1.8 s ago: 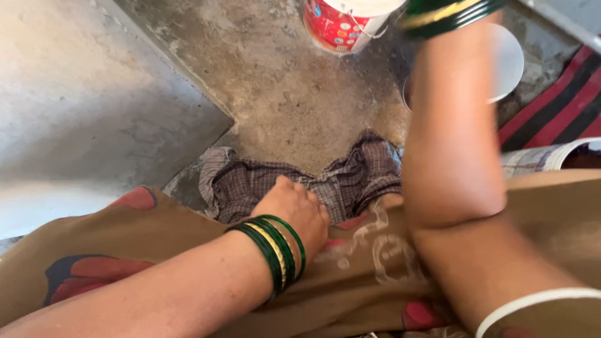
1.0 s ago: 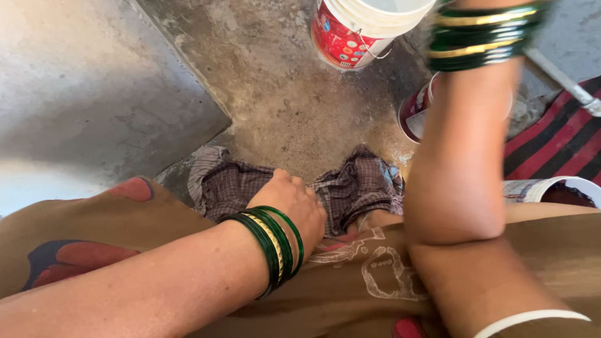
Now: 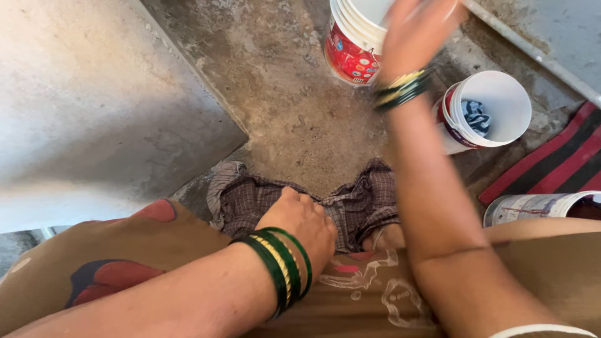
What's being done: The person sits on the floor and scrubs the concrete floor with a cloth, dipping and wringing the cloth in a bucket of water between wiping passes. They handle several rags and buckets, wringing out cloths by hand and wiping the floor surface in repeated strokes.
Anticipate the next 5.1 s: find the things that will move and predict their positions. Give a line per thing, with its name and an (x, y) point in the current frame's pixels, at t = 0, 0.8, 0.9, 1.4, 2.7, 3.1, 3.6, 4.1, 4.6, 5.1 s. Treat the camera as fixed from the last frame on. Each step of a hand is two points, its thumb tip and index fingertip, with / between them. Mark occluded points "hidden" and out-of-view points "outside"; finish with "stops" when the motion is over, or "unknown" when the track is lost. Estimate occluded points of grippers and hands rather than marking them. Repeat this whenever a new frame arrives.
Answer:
bunch of pale patterned wet rags: (327, 76) outside outside (385, 12) (289, 145) (295, 144) (293, 155) (296, 155) (293, 148) (293, 150)
left hand: (315, 252)/(317, 223) (303, 192)/(276, 154) (310, 199)/(275, 156) (316, 206)/(277, 165) (318, 163)/(273, 152) (312, 168)/(277, 149) (313, 179)/(278, 153) (314, 174)/(282, 155) stops
right hand: (406, 7)/outside outside outside (369, 57)/(368, 59) (273, 133)/(274, 111) (282, 108)/(289, 93) (281, 112)/(290, 108) (282, 114)/(289, 104) (274, 108)/(280, 83) (273, 113)/(279, 86)

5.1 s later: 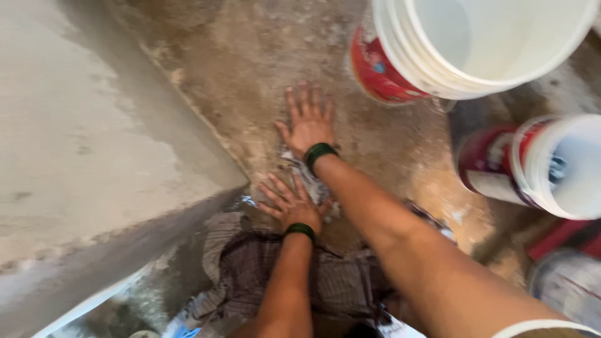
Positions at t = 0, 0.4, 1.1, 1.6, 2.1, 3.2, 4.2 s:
bunch of pale patterned wet rags: (306, 176) (298, 185) (304, 171) (303, 174) (294, 188) (326, 190) (303, 182)
left hand: (332, 202)/(293, 173) (324, 202)/(292, 175) (333, 202)/(299, 179) (328, 201)/(294, 174) (330, 204)/(298, 178) (325, 207)/(292, 173) (315, 199)/(289, 175)
right hand: (280, 130)/(287, 94) (292, 175)/(291, 138) (279, 103)/(287, 67) (269, 121)/(278, 81) (283, 158)/(286, 119) (302, 200)/(288, 169) (309, 201)/(297, 178)

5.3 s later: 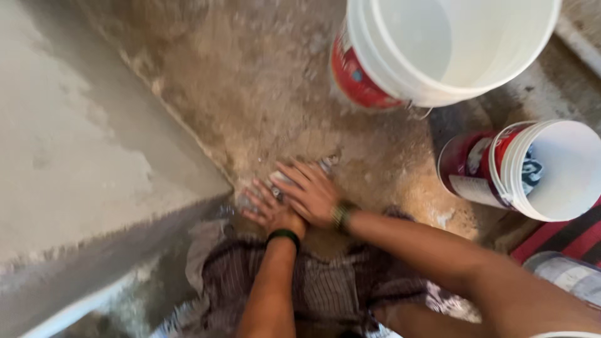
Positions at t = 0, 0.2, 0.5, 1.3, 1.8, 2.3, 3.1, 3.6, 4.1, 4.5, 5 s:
bunch of pale patterned wet rags: (296, 178) (309, 186) (294, 179) (305, 199) (299, 181) (296, 169) (285, 174) (302, 203) (292, 186) (291, 175) (298, 174)
left hand: (308, 203)/(275, 178) (299, 209)/(275, 181) (309, 203)/(276, 176) (309, 215)/(279, 183) (311, 221)/(277, 188) (303, 210)/(282, 182) (305, 211)/(283, 182) (302, 215)/(278, 178) (301, 204)/(279, 173) (305, 197)/(280, 181) (309, 198)/(279, 173)
right hand: (290, 199)/(277, 175) (283, 185)/(277, 154) (275, 149)/(272, 122) (293, 215)/(289, 179) (286, 206)/(279, 170) (291, 192)/(295, 168) (285, 194)/(290, 154) (298, 224)/(287, 191) (298, 208)/(288, 177) (277, 144)/(281, 112) (278, 110)/(296, 73)

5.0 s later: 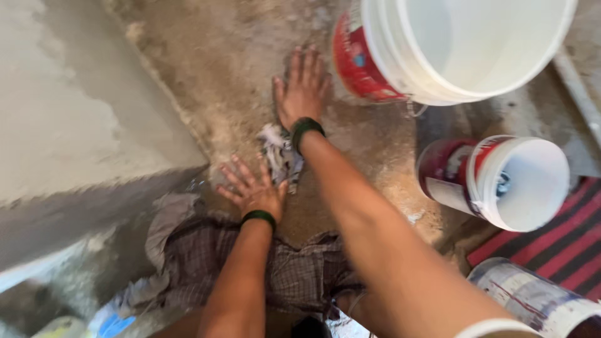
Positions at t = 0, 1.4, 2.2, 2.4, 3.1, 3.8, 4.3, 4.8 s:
bunch of pale patterned wet rags: (280, 156) (297, 181) (409, 162) (415, 176) (448, 165) (435, 208) (424, 155) (398, 156)
left hand: (288, 182)/(259, 152) (309, 171)/(299, 155) (370, 95)/(439, 88) (424, 88)/(458, 86) (481, 152)/(491, 133) (510, 182)/(548, 179) (412, 169)/(438, 113) (423, 121)/(414, 96)
right hand: (269, 85)/(293, 48) (292, 145)/(285, 144) (425, 177)/(455, 115) (394, 228)/(467, 170) (415, 176)/(451, 134) (410, 185)/(416, 173) (431, 181)/(446, 109) (469, 152)/(475, 82)

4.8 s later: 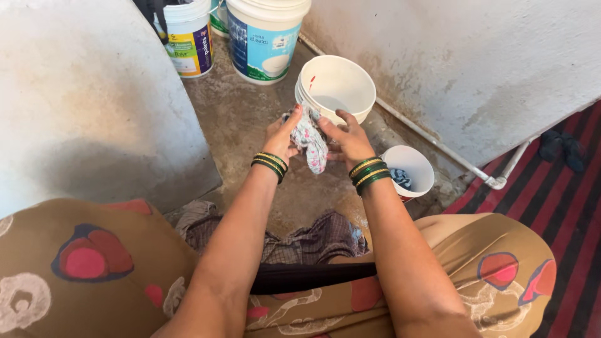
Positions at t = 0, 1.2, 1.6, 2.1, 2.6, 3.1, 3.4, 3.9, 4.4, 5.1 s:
bunch of pale patterned wet rags: (309, 137) (314, 144) (319, 164) (323, 151) (330, 158) (364, 95) (347, 85) (334, 126) (339, 133) (332, 117)
left hand: (301, 106)/(307, 112) (305, 136)/(303, 135) (314, 118)/(321, 123) (320, 133)/(317, 124) (334, 121)/(336, 135) (295, 148)/(288, 151) (278, 210)/(257, 190) (257, 224)/(247, 203) (254, 218)/(249, 201) (259, 234)/(249, 209)
right hand: (326, 121)/(336, 114) (338, 136)/(340, 132) (336, 137)/(337, 129) (352, 142)/(351, 126) (326, 154)/(331, 138) (384, 67)/(393, 59) (370, 84)/(365, 72) (324, 144)/(324, 136) (341, 120)/(336, 107) (319, 104)/(317, 96)

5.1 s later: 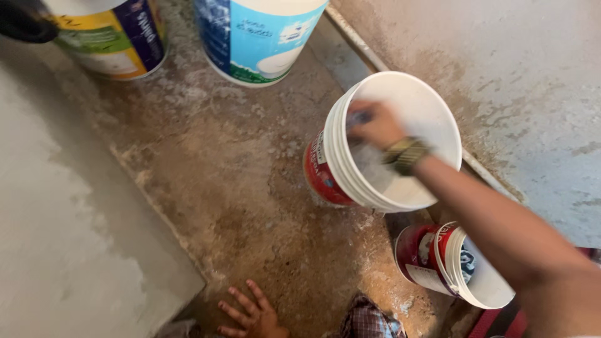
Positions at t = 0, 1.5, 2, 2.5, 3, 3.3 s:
bunch of pale patterned wet rags: (366, 141) (416, 173) (262, 252) (268, 248) (269, 259) (282, 283)
left hand: (258, 302)/(244, 272) (285, 313)/(244, 271) (297, 302)/(262, 290) (279, 294)/(252, 272) (276, 298)/(253, 273) (284, 302)/(254, 276)
right hand: (353, 131)/(349, 114) (444, 243)/(476, 220) (270, 192)/(268, 176) (253, 225)/(265, 202) (260, 226)/(266, 208) (257, 304)/(253, 276)

